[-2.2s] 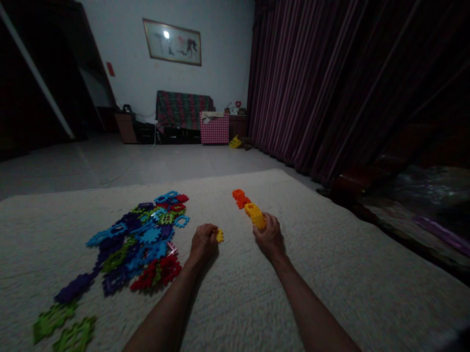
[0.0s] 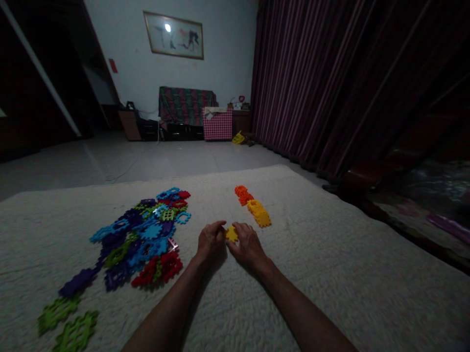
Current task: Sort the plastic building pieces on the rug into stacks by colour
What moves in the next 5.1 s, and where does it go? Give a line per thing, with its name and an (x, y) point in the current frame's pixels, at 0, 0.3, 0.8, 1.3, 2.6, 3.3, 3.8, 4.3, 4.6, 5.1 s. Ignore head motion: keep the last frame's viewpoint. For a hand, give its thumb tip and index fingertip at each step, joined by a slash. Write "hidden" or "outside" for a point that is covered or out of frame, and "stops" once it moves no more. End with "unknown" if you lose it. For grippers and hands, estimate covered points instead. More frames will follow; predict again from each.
small yellow building piece: (231, 235) (233, 232) (264, 220) stops
green lattice building piece: (168, 214) (168, 214) (168, 214) (168, 214) (168, 214) (168, 214) (168, 214) (173, 210) (176, 213) (195, 218)
left hand: (218, 231)/(225, 222) (222, 231)/(226, 222) (219, 230)/(224, 221) (218, 230)/(224, 222) (218, 231)/(225, 221) (218, 231)/(225, 220) (197, 216)/(201, 207) (173, 217)/(174, 209) (174, 216)/(175, 210) (187, 209)/(188, 205)
right hand: (230, 239)/(232, 225) (234, 238)/(234, 222) (260, 223)/(271, 211) (259, 223)/(270, 211) (243, 231)/(239, 228) (244, 232)/(240, 231) (239, 226)/(235, 225) (230, 222)/(226, 220) stops

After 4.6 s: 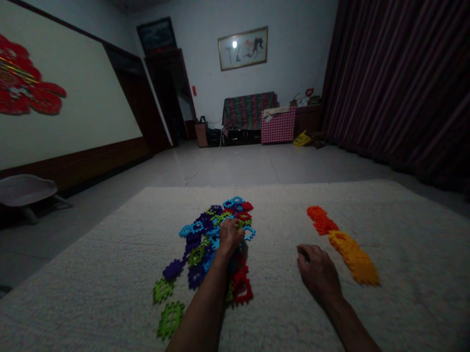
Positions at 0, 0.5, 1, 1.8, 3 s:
green lattice building piece: (240, 227) (261, 238) stops
green toothed building piece: (218, 219) (218, 219) (219, 223) (260, 234) (260, 234)
small green building piece: (215, 209) (215, 209) (215, 209) (215, 209) (235, 215)
left hand: (238, 229)/(239, 222) (251, 226)/(252, 222) (219, 227)/(221, 220) (216, 210)/(215, 202) (235, 217)/(231, 206)

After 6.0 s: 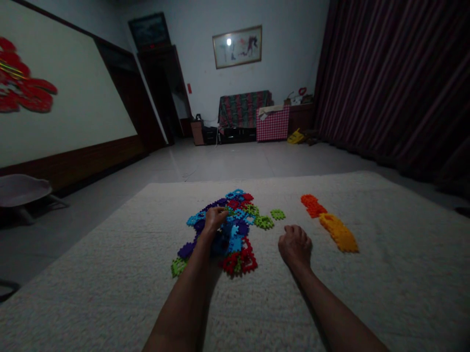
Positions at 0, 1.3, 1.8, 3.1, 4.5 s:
green toothed building piece: (228, 211) (269, 222) (269, 222) hidden hidden
large green building piece: hidden (214, 231) (233, 212) (274, 216) (274, 216)
left hand: (227, 212)/(229, 213) (213, 226)/(213, 227) (230, 211)/(231, 210) unknown
right hand: (287, 235)/(286, 229) (287, 235)/(286, 229) (287, 236)/(286, 229) (287, 236)/(286, 230) (235, 266)/(231, 254)

